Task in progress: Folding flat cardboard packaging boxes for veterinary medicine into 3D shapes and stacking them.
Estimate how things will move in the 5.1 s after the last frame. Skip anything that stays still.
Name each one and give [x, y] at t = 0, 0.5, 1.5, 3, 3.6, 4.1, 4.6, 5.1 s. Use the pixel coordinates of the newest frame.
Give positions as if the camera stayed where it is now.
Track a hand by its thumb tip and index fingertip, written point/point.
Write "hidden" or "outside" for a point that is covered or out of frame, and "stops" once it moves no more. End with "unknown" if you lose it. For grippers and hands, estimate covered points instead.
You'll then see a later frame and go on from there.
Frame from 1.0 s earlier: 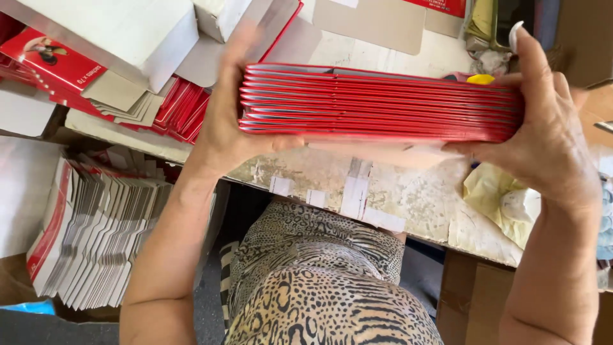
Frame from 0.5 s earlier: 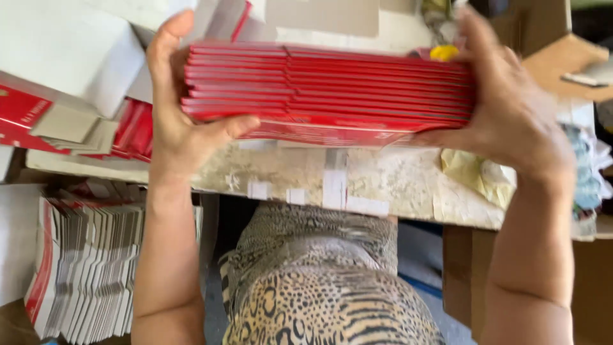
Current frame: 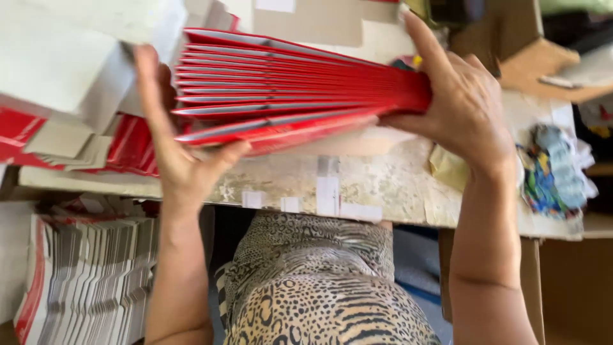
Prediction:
stack of red flat cardboard boxes: [302, 91] [308, 94] [300, 112] [293, 112] [356, 68] [401, 37] [345, 90] [358, 105]
multicolored cloth rag: [408, 63] [408, 63] [408, 63] [408, 63] [408, 63] [313, 116] [58, 123] [302, 38]
left hand: [249, 146]/[149, 59] [231, 200]/[206, 148] [142, 201]/[167, 119] [131, 193]/[163, 97] [395, 143]/[411, 135] [318, 145]/[310, 136] [77, 172]/[64, 162] [295, 74]/[284, 37]
right hand: [383, 125]/[414, 13] [389, 124]/[440, 0] [390, 134]/[443, 10] [384, 135]/[442, 11] unknown

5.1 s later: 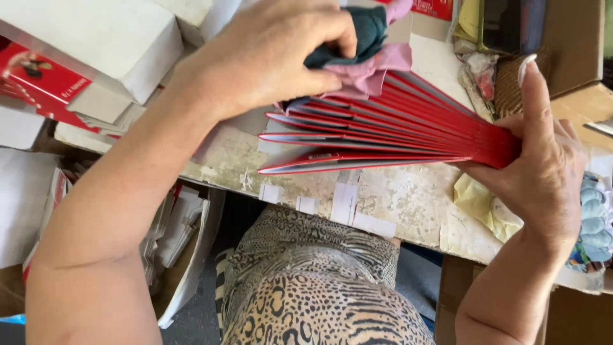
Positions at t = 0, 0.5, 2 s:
stack of red flat cardboard boxes: [388, 125] [380, 113] [447, 76]
multicolored cloth rag: [356, 53] [230, 74] [283, 135]
left hand: [340, 84]/[337, 49] [267, 66]/[258, 54] [251, 90]/[256, 56]
right hand: [448, 159]/[534, 71] [445, 154]/[527, 70] [515, 140]/[598, 75]

